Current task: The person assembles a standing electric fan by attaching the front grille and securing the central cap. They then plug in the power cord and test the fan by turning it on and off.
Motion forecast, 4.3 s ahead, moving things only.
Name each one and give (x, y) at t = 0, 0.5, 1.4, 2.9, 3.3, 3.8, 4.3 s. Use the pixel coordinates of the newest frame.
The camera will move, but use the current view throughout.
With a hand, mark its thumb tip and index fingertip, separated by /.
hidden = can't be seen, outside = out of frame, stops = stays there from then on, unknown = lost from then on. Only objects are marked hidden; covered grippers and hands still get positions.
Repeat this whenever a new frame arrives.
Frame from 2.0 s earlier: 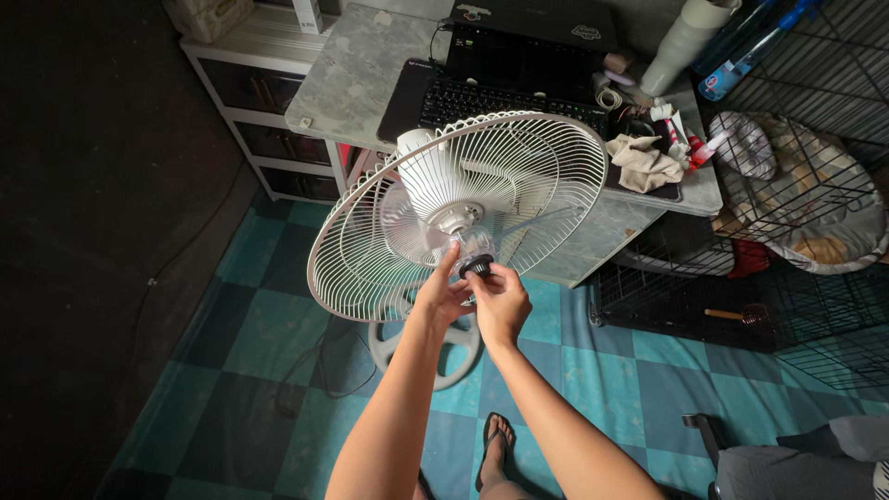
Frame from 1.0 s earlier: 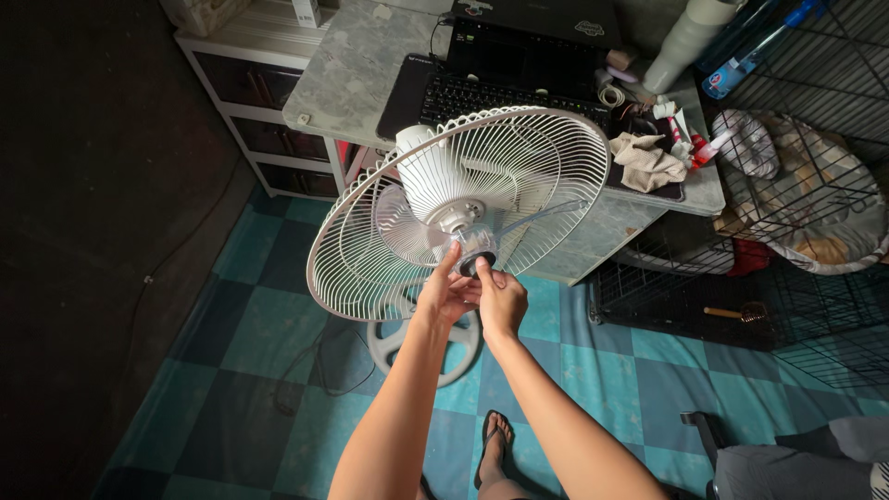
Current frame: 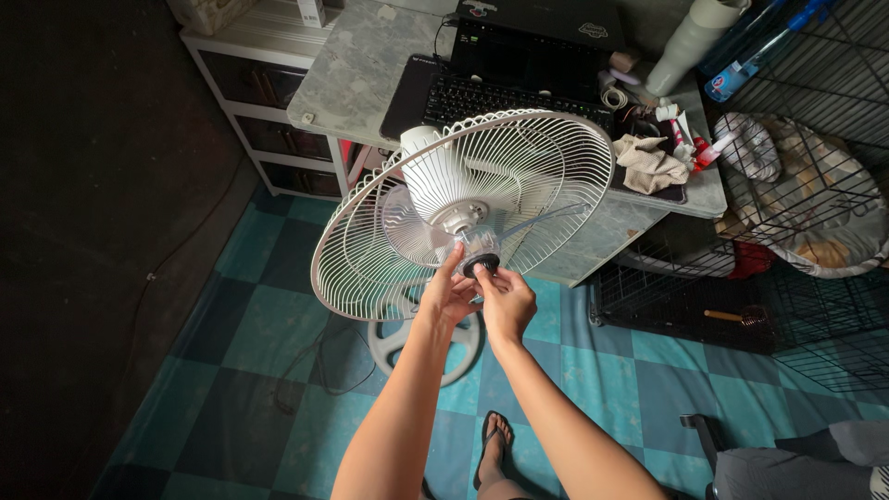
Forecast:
right hand: (478, 267)/(490, 268) (489, 260)/(503, 262) (496, 253)/(476, 285) (485, 261)/(491, 264) (479, 264)/(482, 264) (481, 263)/(491, 263) (476, 266)/(480, 263)

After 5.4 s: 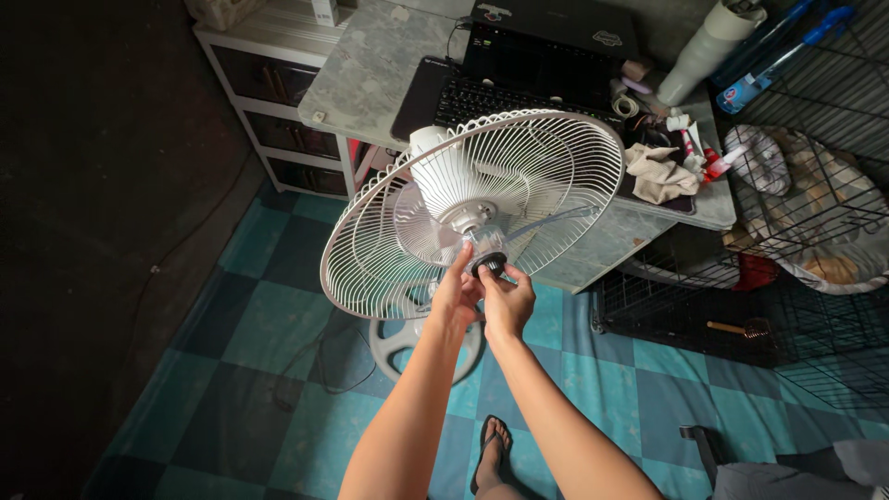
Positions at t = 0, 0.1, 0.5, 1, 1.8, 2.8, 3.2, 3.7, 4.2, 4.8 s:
right hand: (484, 267)/(502, 265) (485, 267)/(501, 266) (501, 257)/(484, 263) (483, 267)/(504, 266) (485, 270)/(494, 267) (505, 262)/(485, 268) (491, 265)/(491, 268) (478, 275)/(497, 269) (479, 269)/(495, 269) (504, 262)/(470, 276)

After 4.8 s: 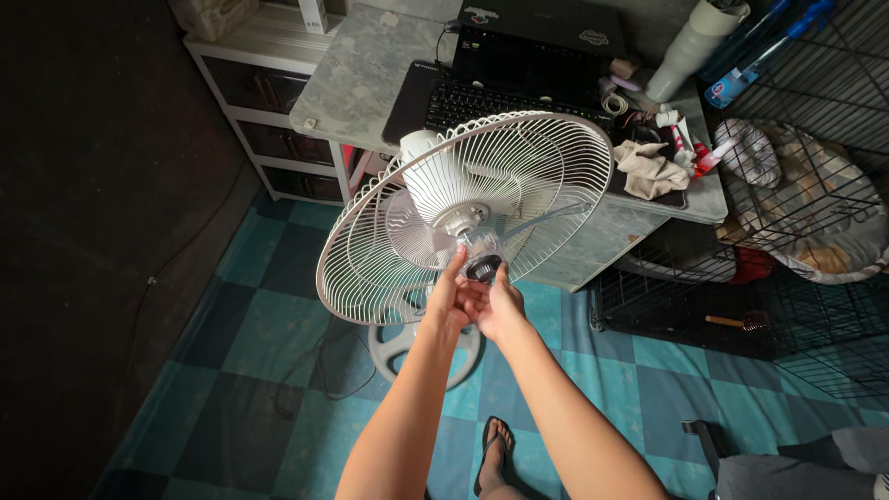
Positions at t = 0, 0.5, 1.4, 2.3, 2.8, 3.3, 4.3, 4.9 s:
right hand: (506, 264)/(473, 278) (488, 267)/(485, 274) (477, 276)/(498, 271) (474, 275)/(496, 269) (501, 262)/(489, 269) (480, 270)/(495, 265) (475, 271)/(498, 268) (472, 271)/(496, 264)

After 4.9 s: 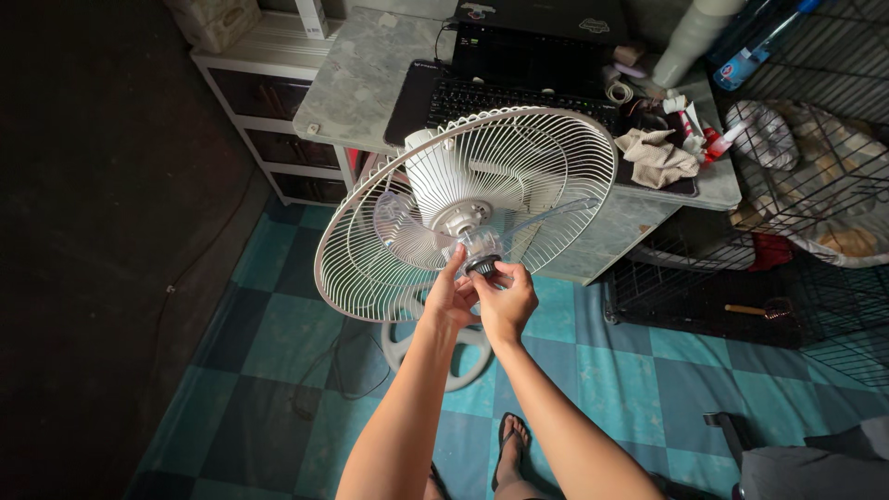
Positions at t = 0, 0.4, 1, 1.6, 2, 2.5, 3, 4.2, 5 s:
black round fan blade cap: (482, 265) (481, 264) (482, 271) (481, 266) (482, 266) (482, 266) (482, 268) (478, 276) (315, 336)
left hand: (457, 248)/(481, 268) (454, 246)/(480, 271) (454, 248)/(471, 261) (455, 246)/(479, 269) (454, 248)/(478, 269) (454, 248)/(480, 272) (456, 248)/(471, 260) (424, 264)/(436, 280) (275, 346)/(288, 342)
right hand: (473, 273)/(497, 266) (483, 266)/(490, 271) (487, 269)/(482, 274) (475, 266)/(495, 269) (489, 261)/(487, 270) (485, 269)/(486, 278) (481, 261)/(505, 264) (495, 267)/(477, 257) (325, 292)/(321, 327)

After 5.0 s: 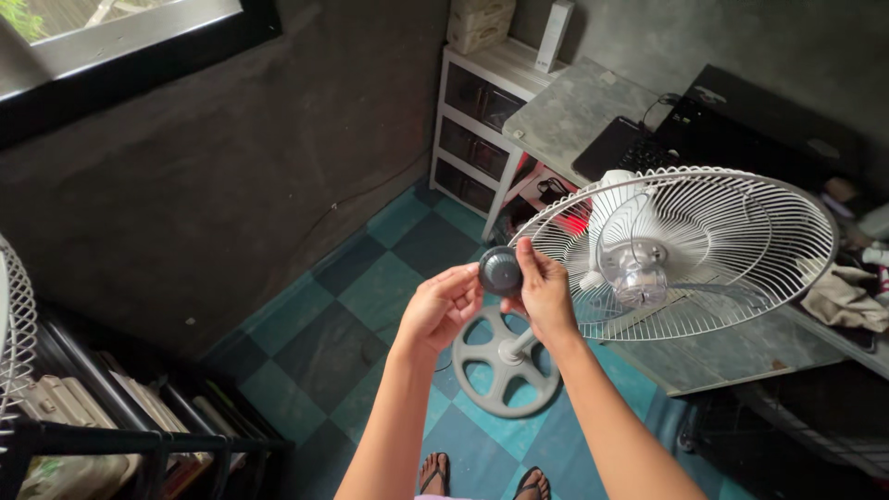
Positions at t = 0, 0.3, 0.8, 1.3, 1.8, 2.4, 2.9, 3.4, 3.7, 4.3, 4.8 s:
black round fan blade cap: (501, 271) (500, 275) (501, 259) (508, 262) (514, 265) (543, 277) (608, 291) (642, 321) (635, 324) (632, 319) (632, 313)
left hand: (472, 265)/(478, 268) (474, 270)/(480, 273) (475, 266)/(480, 267) (483, 265)/(488, 268) (487, 274)/(496, 271) (521, 293)/(529, 279) (586, 304)/(589, 297) (627, 329)/(627, 322) (603, 297)/(605, 303) (614, 287)/(612, 302) (618, 288)/(610, 287)
right hand: (525, 240)/(507, 266) (519, 240)/(505, 270) (523, 267)/(517, 249) (544, 264)/(527, 248) (547, 269)/(535, 251) (576, 277)/(562, 259) (638, 297)/(629, 284) (646, 324)/(645, 324) (638, 329)/(637, 327) (631, 329)/(641, 326) (634, 319)/(644, 323)

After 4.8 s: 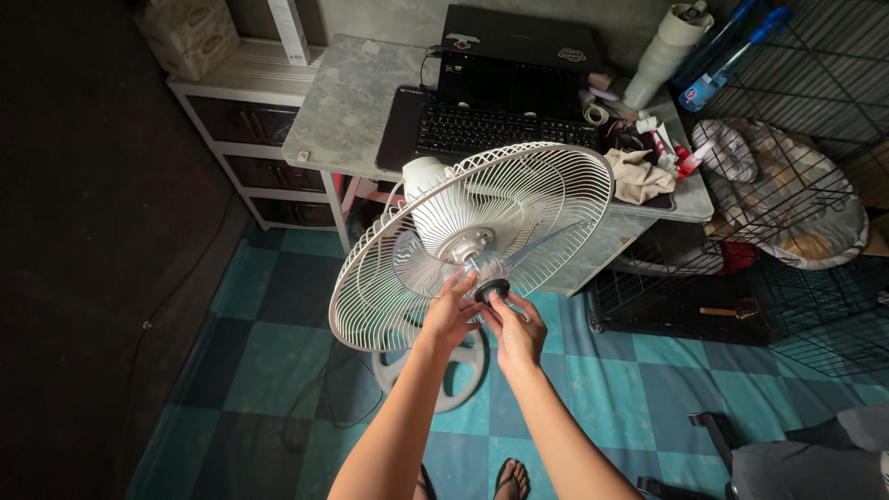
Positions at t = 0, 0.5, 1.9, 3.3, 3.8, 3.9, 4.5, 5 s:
right hand: (495, 298)/(506, 294) (485, 296)/(504, 291) (481, 300)/(499, 287) (489, 291)/(499, 292) (485, 295)/(500, 294) (495, 287)/(491, 292) (490, 293)/(505, 294) (493, 289)/(486, 297)

